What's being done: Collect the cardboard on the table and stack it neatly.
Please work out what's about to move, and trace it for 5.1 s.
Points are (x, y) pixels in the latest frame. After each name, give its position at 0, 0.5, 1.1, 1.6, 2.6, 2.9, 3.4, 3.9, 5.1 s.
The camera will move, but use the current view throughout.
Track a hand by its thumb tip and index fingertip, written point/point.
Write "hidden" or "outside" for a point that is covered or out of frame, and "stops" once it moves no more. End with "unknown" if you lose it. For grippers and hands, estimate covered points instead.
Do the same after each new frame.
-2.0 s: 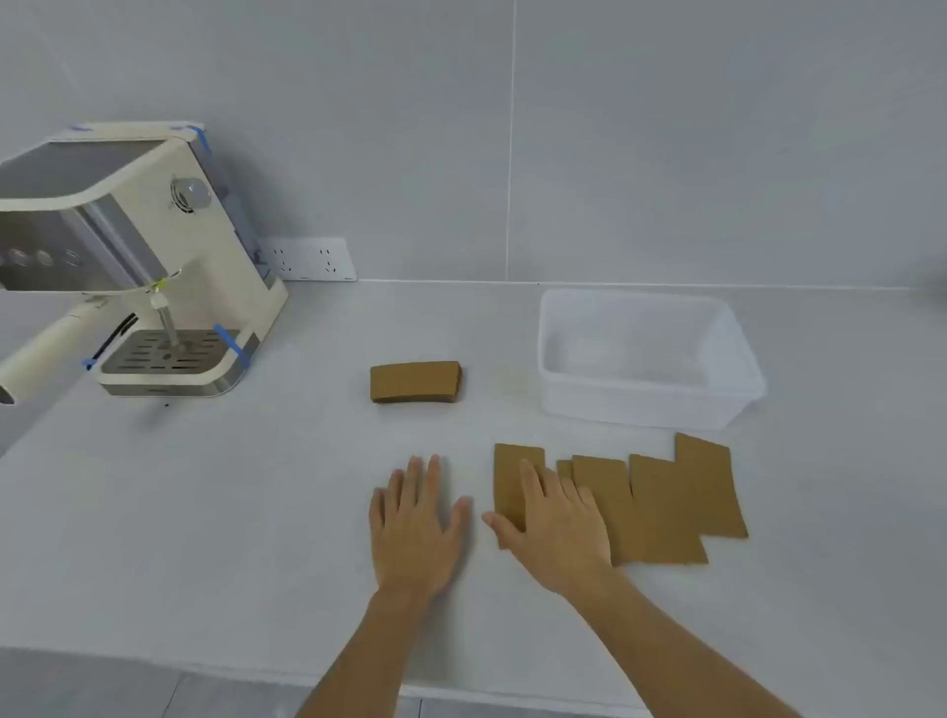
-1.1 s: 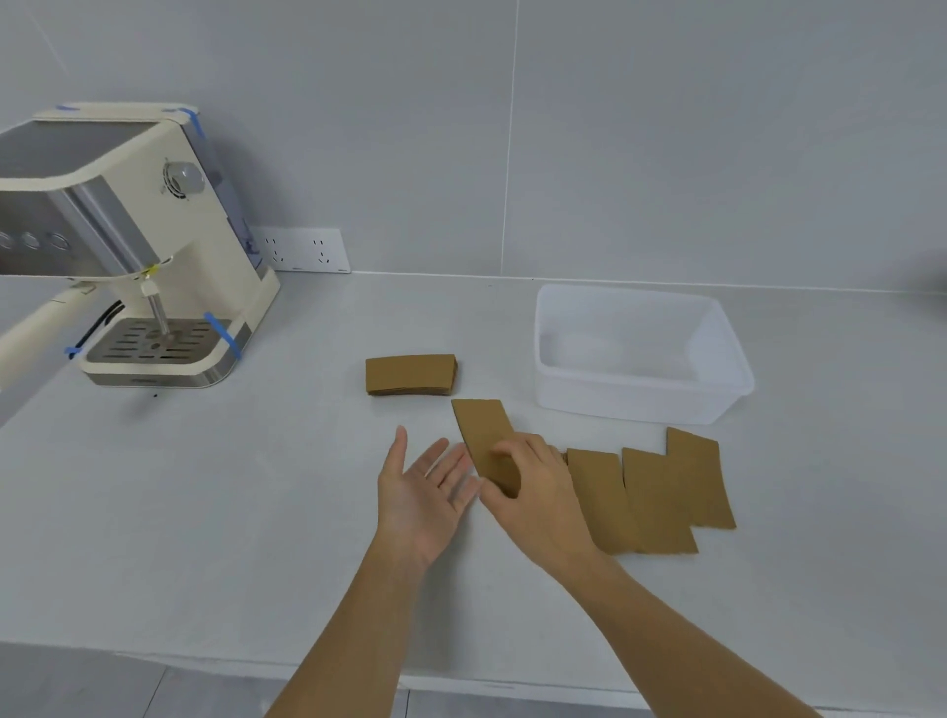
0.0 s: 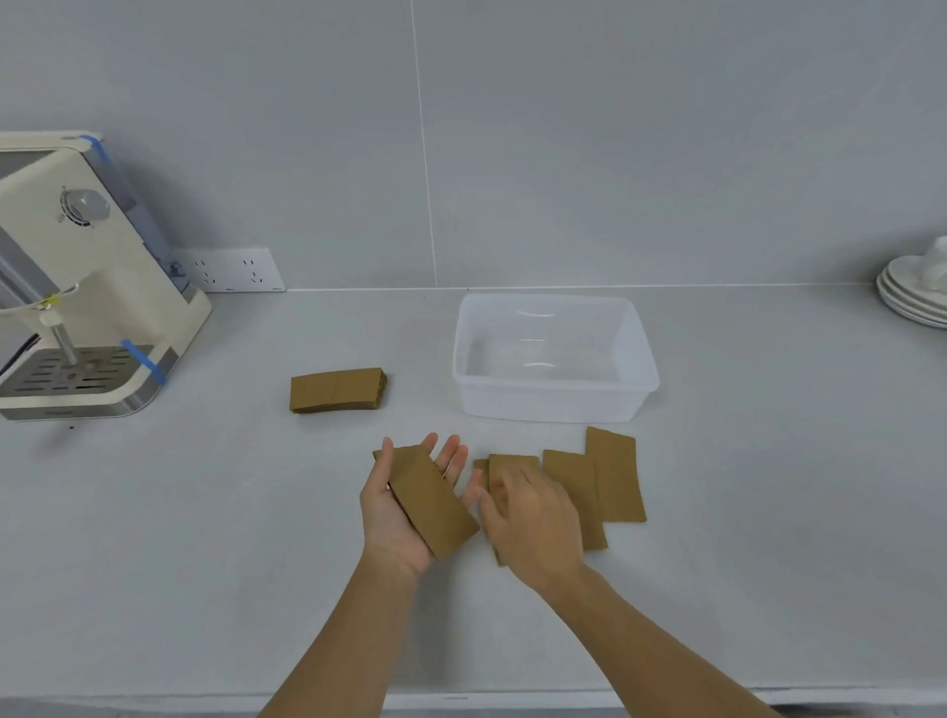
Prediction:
brown cardboard sleeve: (515, 486) (514, 493) (505, 463) (416, 460) (404, 494) (410, 495) (415, 480) hidden hidden
brown cardboard sleeve: (484, 489) (484, 489) (484, 489) (484, 489) (484, 489) (488, 484) (444, 453) (429, 464) (482, 497)
brown cardboard sleeve: (576, 496) (576, 496) (576, 496) (576, 496) (576, 496) (576, 496) (576, 496) (576, 496) (556, 484)
left hand: (396, 433)/(445, 433) (395, 434)/(437, 429) (387, 423)/(431, 420) (373, 414)/(442, 415) (374, 437)/(407, 437) (378, 433)/(418, 439) (390, 424)/(448, 434) (419, 426)/(467, 429) (475, 452)/(491, 447)
right hand: (478, 484)/(493, 504) (482, 513)/(535, 478) (495, 474)/(526, 460) (411, 491)/(416, 450) (474, 511)/(503, 475) (487, 501)/(504, 471) (444, 474)/(458, 440) (427, 501)/(444, 470) (541, 507)/(559, 486)

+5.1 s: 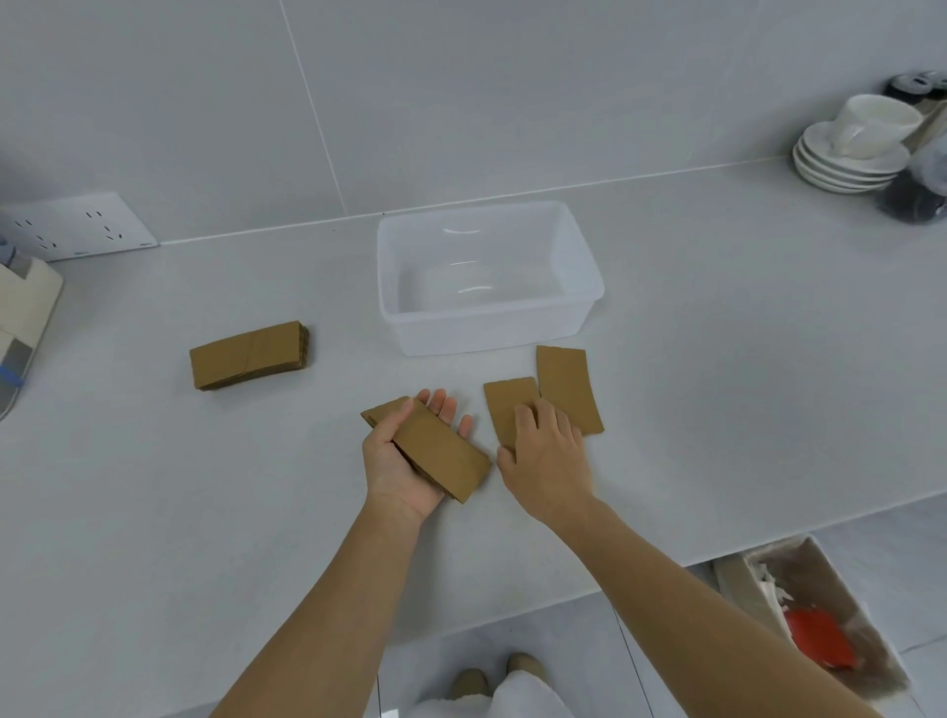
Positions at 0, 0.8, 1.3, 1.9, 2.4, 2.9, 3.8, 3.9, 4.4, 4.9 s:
brown cardboard sleeve: (438, 450) (385, 421) hidden hidden hidden hidden hidden hidden hidden hidden
brown cardboard sleeve: (513, 413) (438, 400) (439, 439) (463, 456) (467, 448) hidden hidden hidden hidden hidden
brown cardboard sleeve: (568, 388) (568, 388) (568, 388) (560, 385) (547, 390) (467, 401) (449, 436) (454, 443) (465, 471) (465, 463)
left hand: (423, 398)/(440, 389) (375, 367)/(448, 373) (428, 388)/(456, 389) (448, 389)/(465, 400) (452, 382)/(469, 392) (426, 357)/(480, 367) (417, 374)/(453, 386) (424, 374)/(458, 390) (482, 402)/(493, 400) (507, 404)/(503, 382)
right hand: (502, 439)/(516, 414) (437, 432)/(442, 402) (431, 465)/(428, 432) (535, 405)/(584, 360) (545, 422)/(555, 395) (476, 439)/(470, 403) (457, 454)/(445, 426) (464, 438)/(453, 415) (459, 392)/(440, 366) (456, 403)/(444, 380)

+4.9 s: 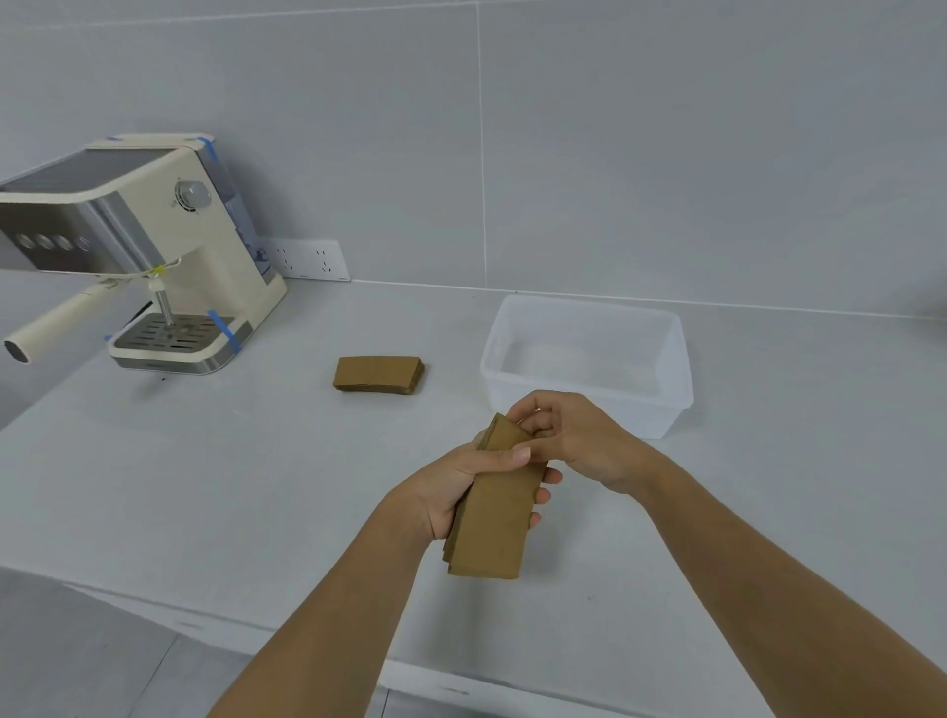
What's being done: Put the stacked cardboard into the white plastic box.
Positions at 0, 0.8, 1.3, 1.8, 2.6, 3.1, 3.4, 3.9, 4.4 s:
brown cardboard sleeve: (496, 502) (415, 348) (370, 329) (365, 338) (372, 358) hidden hidden hidden hidden
stack of brown cardboard sleeves: (379, 373) (379, 373) (379, 373) (379, 373) (373, 374) (377, 372) (374, 363) (367, 365) (362, 362)
left hand: (544, 461)/(556, 449) (393, 351)/(412, 355) (353, 337)/(357, 336) (348, 334)/(347, 339) (360, 351)/(346, 358) (367, 374)/(354, 370) (365, 372)/(354, 357) (359, 354)/(349, 353) (338, 339)/(352, 338)
right hand: (508, 452)/(503, 429) (451, 337)/(475, 320) (404, 320)/(422, 307) (399, 339)/(411, 338) (398, 355)/(416, 363) (382, 367)/(415, 374) (382, 369)/(399, 368) (373, 364)/(398, 354) (397, 344)/(388, 346)

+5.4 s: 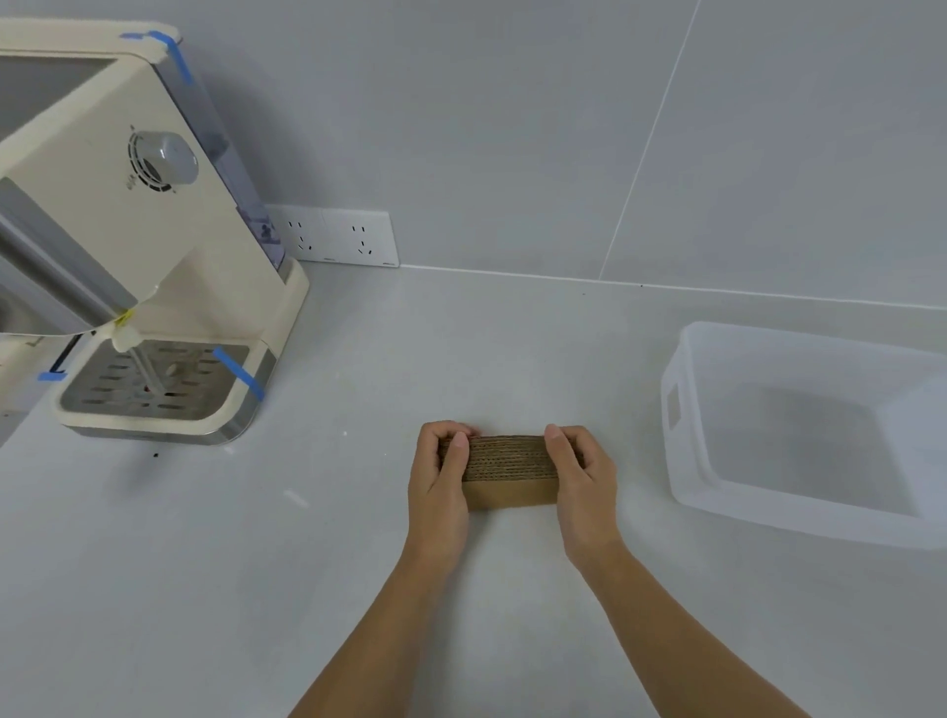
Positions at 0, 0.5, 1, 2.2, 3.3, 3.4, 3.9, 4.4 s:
stack of brown cardboard sleeves: (509, 471) (496, 475) (504, 472) (520, 421) (889, 369) (879, 379) (830, 396) (812, 399)
left hand: (463, 432)/(477, 435) (490, 506)/(467, 444) (479, 495)/(464, 447) (469, 431)/(456, 380) (813, 363)/(794, 332) (807, 376)/(793, 350) (763, 389)/(769, 383) (740, 391)/(740, 382)
right hand: (550, 423)/(539, 450) (551, 422)/(544, 455) (537, 432)/(530, 437) (568, 431)/(587, 390) (930, 373)/(908, 354) (919, 382)/(898, 368) (858, 399)/(851, 403) (840, 404)/(868, 408)

